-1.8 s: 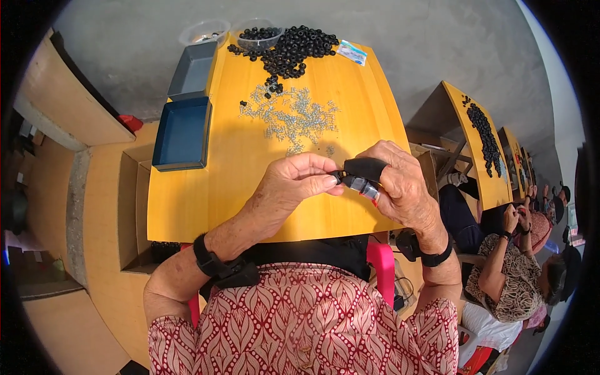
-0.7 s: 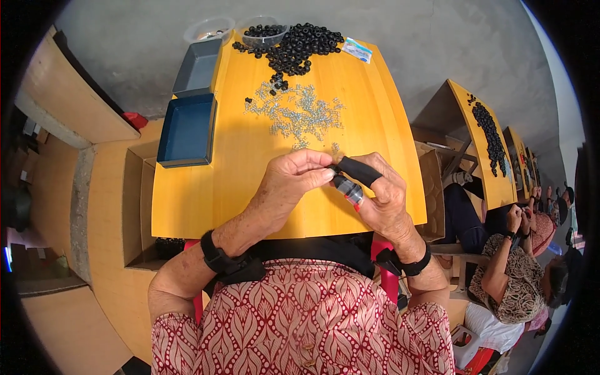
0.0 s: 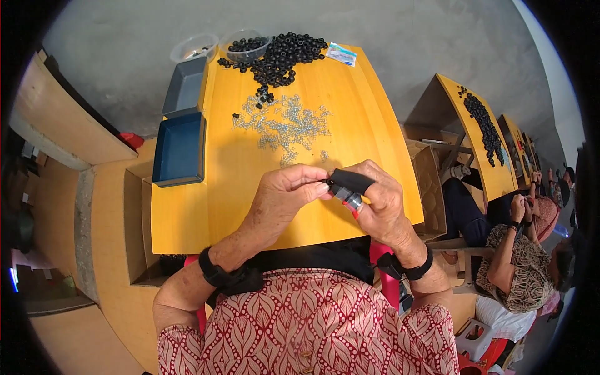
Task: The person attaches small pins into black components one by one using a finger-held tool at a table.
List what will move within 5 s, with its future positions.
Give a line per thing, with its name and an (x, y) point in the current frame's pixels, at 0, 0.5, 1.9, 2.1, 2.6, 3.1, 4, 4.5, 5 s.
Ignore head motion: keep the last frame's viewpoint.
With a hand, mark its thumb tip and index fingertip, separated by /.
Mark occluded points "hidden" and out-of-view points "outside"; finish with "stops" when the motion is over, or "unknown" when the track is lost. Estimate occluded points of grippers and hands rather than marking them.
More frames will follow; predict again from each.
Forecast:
left hand: (321, 187)/(327, 178) (321, 174)/(327, 165) (321, 180)/(326, 171) (322, 181)/(328, 175) (321, 179)/(326, 170) (322, 180)/(326, 174) stops
right hand: (337, 199)/(339, 182) (330, 187)/(334, 165) (336, 196)/(338, 170) (336, 197)/(338, 170) (332, 193)/(339, 171) (335, 194)/(340, 176) (346, 197)/(343, 179) (347, 192)/(347, 178) (332, 198)/(336, 180)

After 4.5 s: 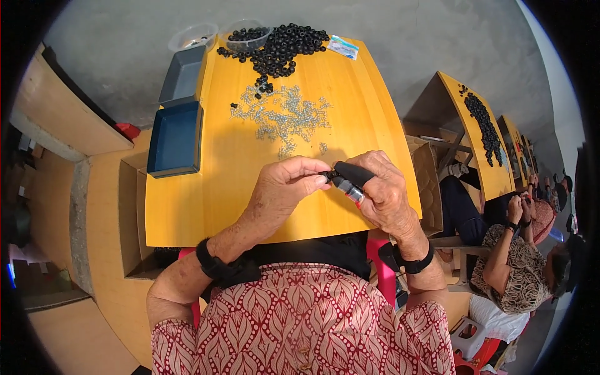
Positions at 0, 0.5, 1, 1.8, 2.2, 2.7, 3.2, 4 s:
right hand: (345, 186)/(346, 172) (330, 193)/(334, 174) (323, 187)/(332, 169) (327, 183)/(335, 162) (324, 183)/(330, 165) (330, 180)/(341, 166) (328, 182)/(337, 165) (338, 186)/(341, 172)

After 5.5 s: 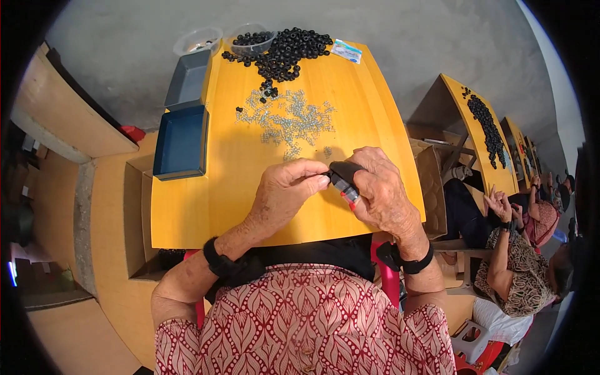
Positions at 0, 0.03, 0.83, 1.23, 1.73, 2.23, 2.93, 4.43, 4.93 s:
left hand: (322, 181)/(325, 173) (323, 181)/(325, 173) (321, 179)/(324, 169) (319, 177)/(323, 169) (316, 178)/(320, 170) (321, 179)/(326, 173) (321, 184)/(324, 174) (320, 165)/(326, 165) (322, 172)/(328, 172)
right hand: (346, 188)/(347, 178) (345, 189)/(347, 178) (344, 187)/(347, 176) (341, 188)/(346, 181) (336, 194)/(337, 184) (340, 188)/(342, 174) (342, 192)/(340, 181) (333, 180)/(341, 165) (328, 184)/(337, 173)

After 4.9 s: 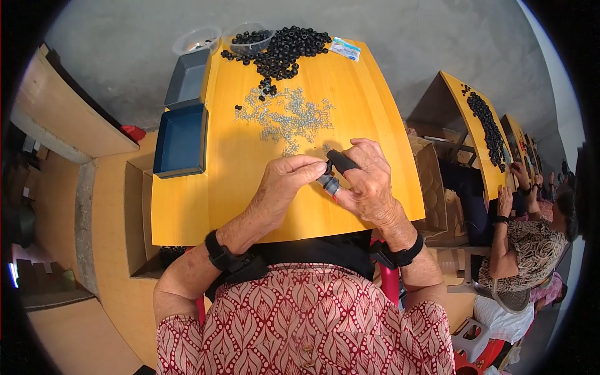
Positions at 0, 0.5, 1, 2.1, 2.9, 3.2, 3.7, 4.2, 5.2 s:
small black round component: (328, 168) (324, 165) (325, 164) (320, 166) (312, 166) (317, 174) (306, 165) (310, 162) (304, 160)
left hand: (322, 168)/(327, 168) (319, 166)/(326, 166) (311, 143)/(322, 149) (295, 144)/(316, 149) (310, 170)/(314, 165) (313, 179)/(321, 172) (301, 172)/(306, 165) (303, 162)/(312, 157) (303, 166)/(309, 159)
right hand: (327, 181)/(337, 169) (327, 180)/(333, 167) (329, 176)/(336, 161) (314, 170)/(321, 149) (324, 179)/(325, 163) (325, 188)/(327, 174) (320, 182)/(327, 172) (327, 178)/(328, 164) (323, 178)/(323, 164)

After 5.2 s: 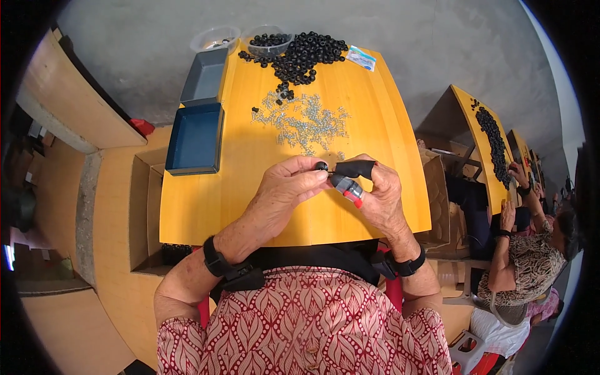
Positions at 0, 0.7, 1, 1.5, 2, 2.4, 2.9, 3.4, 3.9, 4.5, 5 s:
small black round component: (322, 167) (327, 171) (329, 174) (329, 177) (330, 178) (330, 181) (333, 179) stops
left hand: (320, 173)/(326, 167) (320, 173)/(328, 168) (322, 177)/(331, 171) (327, 181)/(332, 172) (327, 184)/(332, 178) (326, 184)/(332, 178) (329, 185)/(333, 175) (325, 185)/(328, 176) (323, 179)/(326, 172) (324, 174)/(328, 169) (326, 181)/(332, 176)
right hand: (339, 186)/(340, 173) (349, 179)/(350, 167) (349, 182)/(350, 169) (344, 186)/(348, 177) (340, 192)/(344, 180) (336, 194)/(342, 179) (345, 188)/(347, 176) (342, 190)/(344, 179) (333, 187)/(340, 176) (333, 187)/(336, 166) (337, 194)/(341, 177)

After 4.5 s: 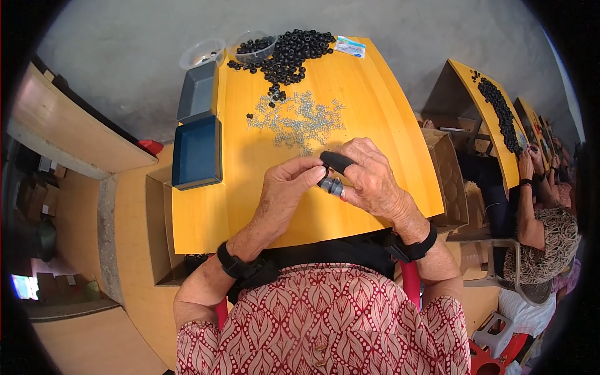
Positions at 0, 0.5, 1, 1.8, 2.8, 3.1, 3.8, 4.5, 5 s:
small black round component: (325, 171) (329, 172) (326, 171) (327, 171) (330, 167) (330, 166) (328, 174) (332, 171) (341, 168)
left hand: (320, 171)/(325, 164) (324, 177)/(331, 171) (318, 169)/(326, 167) (324, 176)/(330, 175) (322, 170)/(331, 165) (323, 167)/(330, 163) (324, 180)/(330, 177) (321, 168)/(334, 172) (330, 171)/(339, 171)
right hand: (332, 182)/(331, 161) (338, 188)/(338, 171) (329, 183)/(333, 166) (334, 186)/(337, 169) (333, 181)/(341, 169) (331, 178)/(342, 166) (333, 190)/(341, 178) (339, 180)/(348, 171) (343, 176)/(356, 164)

